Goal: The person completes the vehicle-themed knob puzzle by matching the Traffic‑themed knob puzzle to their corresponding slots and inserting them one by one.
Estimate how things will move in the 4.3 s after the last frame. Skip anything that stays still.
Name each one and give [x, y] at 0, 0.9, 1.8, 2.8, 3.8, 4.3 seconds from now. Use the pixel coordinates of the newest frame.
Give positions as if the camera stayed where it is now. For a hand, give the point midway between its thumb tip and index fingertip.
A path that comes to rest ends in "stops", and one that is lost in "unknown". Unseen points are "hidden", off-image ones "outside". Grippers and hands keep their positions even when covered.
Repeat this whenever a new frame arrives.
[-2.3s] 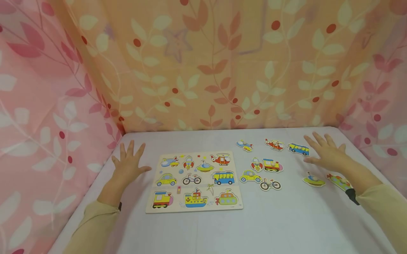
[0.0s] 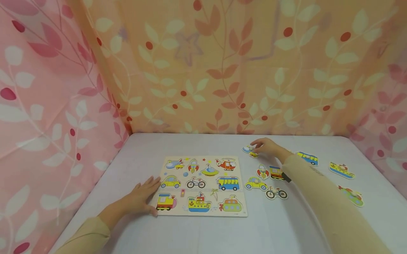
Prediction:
blue and yellow airplane puzzle piece: [251, 151] [250, 151] [248, 151] [231, 152] [216, 156] [206, 159]
right hand: [252, 149] [250, 152] [247, 149] [230, 149] [215, 154] [204, 156]

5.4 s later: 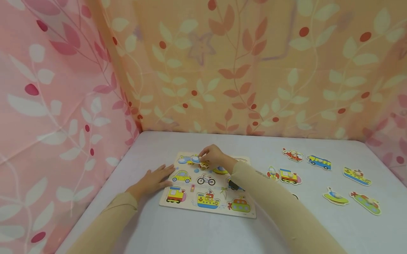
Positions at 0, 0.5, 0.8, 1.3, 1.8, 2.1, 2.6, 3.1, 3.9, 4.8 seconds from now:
blue and yellow airplane puzzle piece: [199, 162] [193, 161] [190, 160] stops
right hand: [198, 160] [191, 160] [188, 159] [185, 159] [183, 160] [183, 160] [192, 155] [205, 150] [222, 152] [240, 154]

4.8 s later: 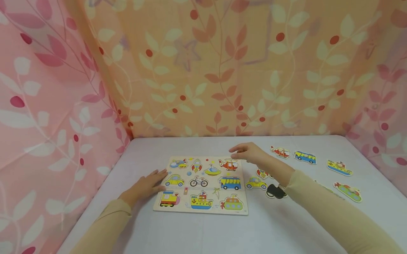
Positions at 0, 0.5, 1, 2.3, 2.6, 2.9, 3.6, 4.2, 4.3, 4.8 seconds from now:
right hand: [229, 154] [240, 155] [252, 158] [265, 166] [264, 168] [263, 169] [261, 172] [262, 172] [262, 172] [260, 168]

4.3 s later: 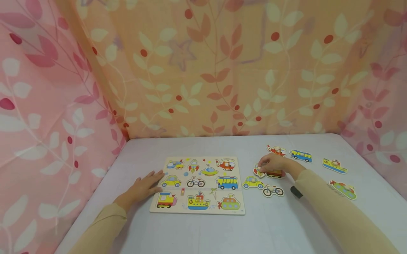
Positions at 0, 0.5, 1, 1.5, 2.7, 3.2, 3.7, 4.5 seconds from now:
red-finned rocket puzzle piece: [259, 171] [258, 168] [253, 163] [248, 161] [229, 161] [224, 163] [218, 163] [208, 165]
right hand: [258, 171] [257, 168] [252, 163] [247, 161] [229, 160] [223, 161] [218, 162] [207, 165]

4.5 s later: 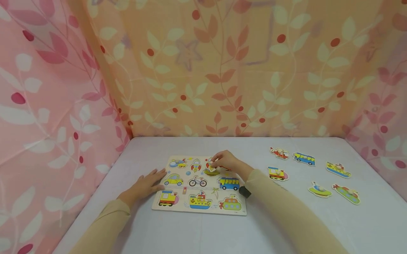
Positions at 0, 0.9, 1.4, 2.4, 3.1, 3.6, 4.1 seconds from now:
red-finned rocket puzzle piece: [211, 165] [200, 166] [197, 166] stops
right hand: [210, 164] [200, 164] [198, 164] [194, 167] [194, 167] [199, 161] [215, 156]

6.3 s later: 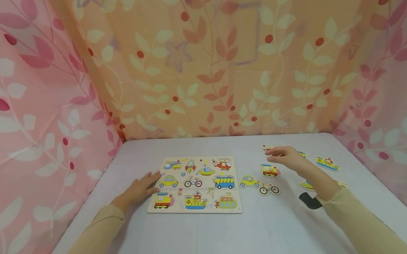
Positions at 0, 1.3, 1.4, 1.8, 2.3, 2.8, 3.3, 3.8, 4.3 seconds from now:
yellow and blue UFO puzzle piece: [307, 186] [307, 186] [307, 186] [307, 186] [307, 186] [310, 184] [310, 184] [309, 184] [300, 176]
right hand: [266, 157] [285, 169] [287, 170] [299, 177] [310, 183] [312, 185] [312, 184] [311, 184] [300, 176]

